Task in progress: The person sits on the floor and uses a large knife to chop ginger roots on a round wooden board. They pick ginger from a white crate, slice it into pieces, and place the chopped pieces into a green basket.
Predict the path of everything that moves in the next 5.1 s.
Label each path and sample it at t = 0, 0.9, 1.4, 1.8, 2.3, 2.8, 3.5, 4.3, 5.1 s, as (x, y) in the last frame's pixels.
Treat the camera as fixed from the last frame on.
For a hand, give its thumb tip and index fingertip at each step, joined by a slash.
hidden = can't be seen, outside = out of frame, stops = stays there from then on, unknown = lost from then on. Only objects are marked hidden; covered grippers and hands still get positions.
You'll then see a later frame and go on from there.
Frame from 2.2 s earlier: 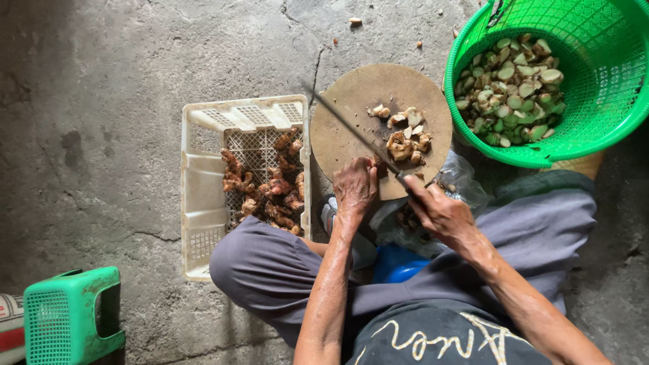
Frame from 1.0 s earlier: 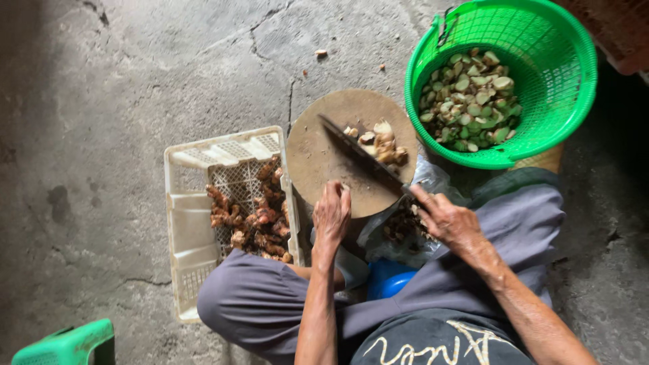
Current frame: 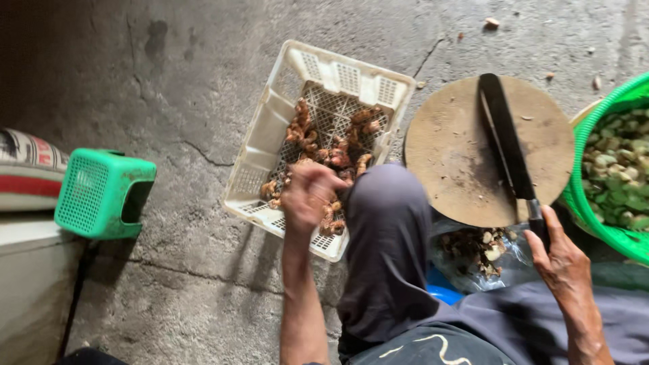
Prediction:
large black-handled knife: (513, 160) (548, 167) (534, 155) (521, 156) (503, 148) (507, 149) (500, 130) (491, 146) (487, 124)
large branched ginger root: hidden (311, 154) (304, 149) (367, 120) (464, 166) (466, 169) (466, 168) (457, 169) (453, 164)
left hand: (326, 173)/(330, 170) (296, 128)/(287, 133) (289, 143)/(290, 131) (352, 126)/(354, 101) (467, 171)/(457, 148) (472, 172)/(458, 148) (471, 171)/(457, 149) (455, 171)/(442, 150) (443, 164)/(430, 149)
right hand: (527, 234)/(546, 206) (543, 248)/(574, 229) (531, 231)/(559, 213) (519, 231)/(548, 206) (501, 224)/(530, 198) (507, 218)/(534, 189) (501, 224)/(526, 197) (502, 228)/(527, 198) (503, 221)/(528, 191)

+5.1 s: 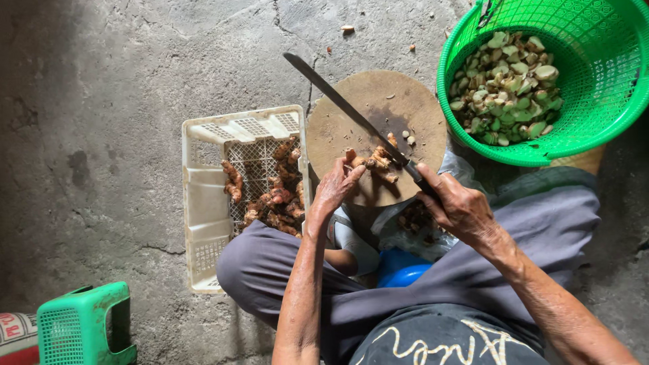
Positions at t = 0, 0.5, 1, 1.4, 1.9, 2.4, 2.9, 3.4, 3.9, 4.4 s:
large black-handled knife: (365, 126) (375, 134) (373, 149) (372, 149) (372, 164) (395, 143) (376, 161) (407, 136) (453, 170) (429, 194)
large branched ginger root: (373, 163) (376, 166) (365, 168) (369, 171) (372, 171) (376, 175) (375, 180) (369, 173) (352, 179) (352, 179)
small knobby ginger offcut: hidden hidden (401, 104) (401, 104) (401, 104) (401, 104) (401, 104) (401, 104) (424, 146) hidden
left hand: (361, 170)/(347, 160) (365, 183)/(352, 169) (360, 176)/(350, 172) (354, 174)/(356, 173) (358, 170)/(357, 167) (376, 196)/(375, 180) (388, 195)/(385, 188) (367, 194)/(369, 184) (407, 120)/(397, 101) (410, 140)/(403, 122)
right hand: (422, 200)/(424, 167) (423, 197)/(422, 163) (423, 201)/(414, 172) (421, 206)/(419, 175) (418, 212)/(408, 185) (429, 206)/(433, 174) (413, 213)/(410, 184) (438, 200)/(444, 168) (474, 247)/(486, 216) (450, 261)/(455, 229)

